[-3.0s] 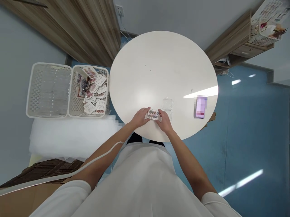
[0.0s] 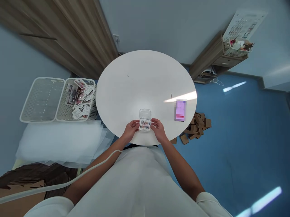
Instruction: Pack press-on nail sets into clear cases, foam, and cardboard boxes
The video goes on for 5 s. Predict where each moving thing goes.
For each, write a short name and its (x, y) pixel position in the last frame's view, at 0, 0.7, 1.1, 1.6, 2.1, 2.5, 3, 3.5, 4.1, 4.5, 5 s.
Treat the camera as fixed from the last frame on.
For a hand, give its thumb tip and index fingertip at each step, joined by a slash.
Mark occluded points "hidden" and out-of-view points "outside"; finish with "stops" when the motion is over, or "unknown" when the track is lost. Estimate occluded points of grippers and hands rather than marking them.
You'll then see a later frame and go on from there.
card of press-on nails: (145, 125) (135, 140) (135, 142) (134, 141) (133, 136) (136, 137) (138, 138) (141, 141) (148, 138) (153, 131) (153, 129)
clear plastic hinged case: (145, 121) (135, 136) (136, 137) (133, 141) (132, 137) (136, 137) (137, 139) (141, 141) (148, 138) (153, 131) (153, 130)
left hand: (140, 125)/(140, 122) (127, 140)/(130, 131) (128, 142)/(132, 133) (126, 138)/(129, 131) (126, 136)/(128, 129) (127, 137)/(131, 130) (132, 143)/(132, 147) (136, 147)/(136, 149) (139, 143)/(142, 137) (148, 139)/(147, 130) (150, 135)/(148, 129)
right hand: (151, 127)/(152, 120) (144, 135)/(143, 129) (145, 139)/(146, 129) (143, 139)/(142, 134) (140, 144)/(143, 134) (141, 144)/(146, 134) (142, 146)/(148, 136) (144, 147)/(151, 138) (151, 144)/(157, 135) (156, 138)/(160, 128) (156, 136)/(158, 126)

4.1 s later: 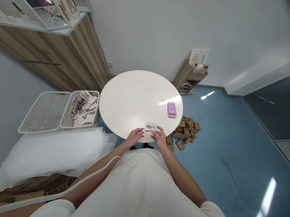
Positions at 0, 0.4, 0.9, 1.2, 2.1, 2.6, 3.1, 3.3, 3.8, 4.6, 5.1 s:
card of press-on nails: (150, 128) (154, 123) (153, 125) (152, 126) (149, 127) (126, 118) (110, 113) stops
clear plastic hinged case: (150, 128) (154, 123) (153, 125) (152, 126) (149, 127) (126, 118) (110, 113) stops
left hand: (144, 132)/(145, 130) (150, 129)/(148, 125) (151, 130)/(148, 126) (150, 130)/(148, 127) (146, 131)/(144, 127) (125, 124)/(121, 119) (110, 119)/(106, 114) (111, 120)/(105, 115) (109, 138)/(107, 134) (67, 183)/(68, 175) (68, 171)/(67, 165)
right hand: (154, 132)/(157, 127) (157, 127)/(159, 121) (156, 130)/(156, 123) (154, 130)/(154, 124) (153, 131)/(153, 125) (130, 124)/(131, 117) (113, 119)/(114, 112) (113, 121)/(114, 113) (123, 133)/(123, 125) (94, 163)/(92, 161) (84, 159)/(82, 155)

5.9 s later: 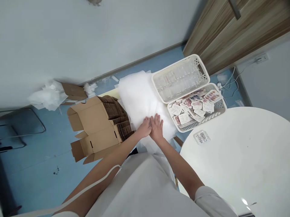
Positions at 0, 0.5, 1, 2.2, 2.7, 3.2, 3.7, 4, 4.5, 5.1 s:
card of press-on nails: (202, 137) (202, 137) (202, 137) (202, 137) (202, 137) (202, 137) (202, 137) (202, 137) (202, 137) (205, 146)
clear plastic hinged case: (202, 137) (202, 137) (202, 137) (202, 137) (202, 137) (202, 137) (202, 137) (202, 137) (202, 137) (205, 146)
white foam sheet: (145, 108) (145, 109) (145, 115) (210, 174) (200, 162) (197, 158) (195, 156) stops
left hand: (151, 127)/(150, 118) (152, 121)/(153, 118) (148, 130)/(148, 122) (196, 184)/(201, 169) (191, 175)/(198, 165) (194, 171)/(201, 162) (189, 176)/(196, 173) (188, 174)/(196, 172) (199, 151)/(201, 139) (193, 143)/(197, 135)
right hand: (150, 127)/(151, 117) (153, 123)/(151, 114) (154, 133)/(148, 122) outside (214, 213)/(216, 201) (203, 200)/(212, 194) (194, 193)/(203, 187) (195, 194)/(202, 188) (197, 173)/(205, 166) (199, 154)/(205, 147)

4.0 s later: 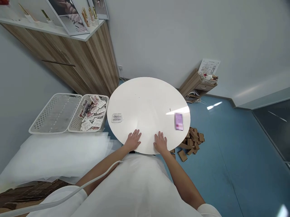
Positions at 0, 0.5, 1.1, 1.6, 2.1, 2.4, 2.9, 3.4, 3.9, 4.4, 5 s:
card of press-on nails: (117, 118) (117, 118) (120, 120) (147, 130) (152, 137) (153, 139) (153, 139) (153, 139) (153, 139) (151, 140) hidden
clear plastic hinged case: (117, 118) (117, 118) (120, 120) (147, 130) (152, 137) (153, 139) (153, 139) (153, 139) (153, 139) (151, 140) hidden
left hand: (140, 141)/(142, 134) (122, 125)/(116, 119) (117, 127)/(117, 121) (139, 139)/(141, 132) (144, 144)/(146, 136) (143, 148)/(144, 139) (146, 152)/(145, 144) (143, 152)/(144, 153) (141, 142)/(140, 143) (143, 144)/(147, 143) (145, 150)/(146, 146)
right hand: (156, 143)/(156, 135) (135, 134)/(135, 126) (121, 126)/(125, 120) (152, 139)/(150, 132) (156, 146)/(152, 139) (156, 147)/(154, 142) (154, 147)/(153, 147) (157, 153)/(156, 149) (158, 141)/(158, 143) (156, 143)/(153, 142) (151, 150)/(151, 144)

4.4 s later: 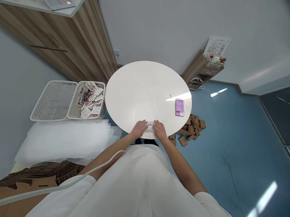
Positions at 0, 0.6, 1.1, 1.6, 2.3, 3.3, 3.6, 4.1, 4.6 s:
left hand: (142, 130)/(147, 128) (145, 135)/(146, 131) (144, 124)/(144, 120) (138, 119)/(137, 120) (143, 129)/(146, 121) (138, 114)/(135, 116) (137, 115)/(134, 116) (146, 122)/(149, 116) (146, 124)/(150, 116)
right hand: (156, 129)/(153, 128) (150, 135)/(150, 130) (150, 123)/(150, 123) (154, 119)/(153, 118) (150, 129)/(149, 122) (152, 114)/(152, 113) (155, 113)/(154, 112) (156, 116)/(161, 111) (152, 115)/(154, 110)

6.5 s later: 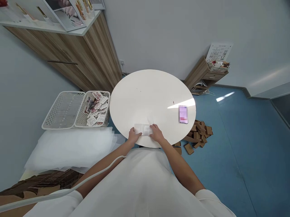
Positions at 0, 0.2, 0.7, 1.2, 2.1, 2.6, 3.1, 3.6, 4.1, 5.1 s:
white foam sheet: (143, 127) (143, 128) (147, 124) (147, 125) (145, 123) (148, 131) (150, 127) (150, 126) (149, 126) (118, 112)
left hand: (140, 132)/(134, 127) (139, 131)/(135, 128) (146, 134)/(146, 133) (148, 138)/(149, 136) (145, 137)/(146, 127) (145, 138)/(148, 135) (145, 128)/(145, 130) (145, 128)/(144, 130) (144, 130)/(143, 127) (117, 119)/(114, 114)
right hand: (151, 135)/(150, 126) (150, 136)/(149, 127) (149, 136)/(148, 128) (150, 131)/(149, 127) (151, 136)/(147, 127) (152, 140)/(150, 137) (153, 124)/(153, 127) (154, 128)/(154, 125) (154, 131)/(154, 127) (119, 116)/(123, 112)

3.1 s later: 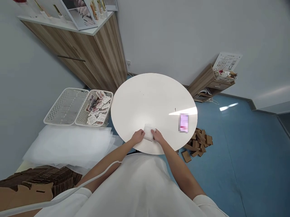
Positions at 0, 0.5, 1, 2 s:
white foam sheet: (149, 132) (149, 131) (149, 131) (119, 114)
left hand: (144, 133)/(144, 134) (144, 133)/(143, 135) (143, 135)/(142, 131) (117, 120)/(115, 115)
right hand: (153, 130)/(152, 132) (153, 134)/(153, 130) (153, 137)/(153, 133) (120, 118)/(124, 114)

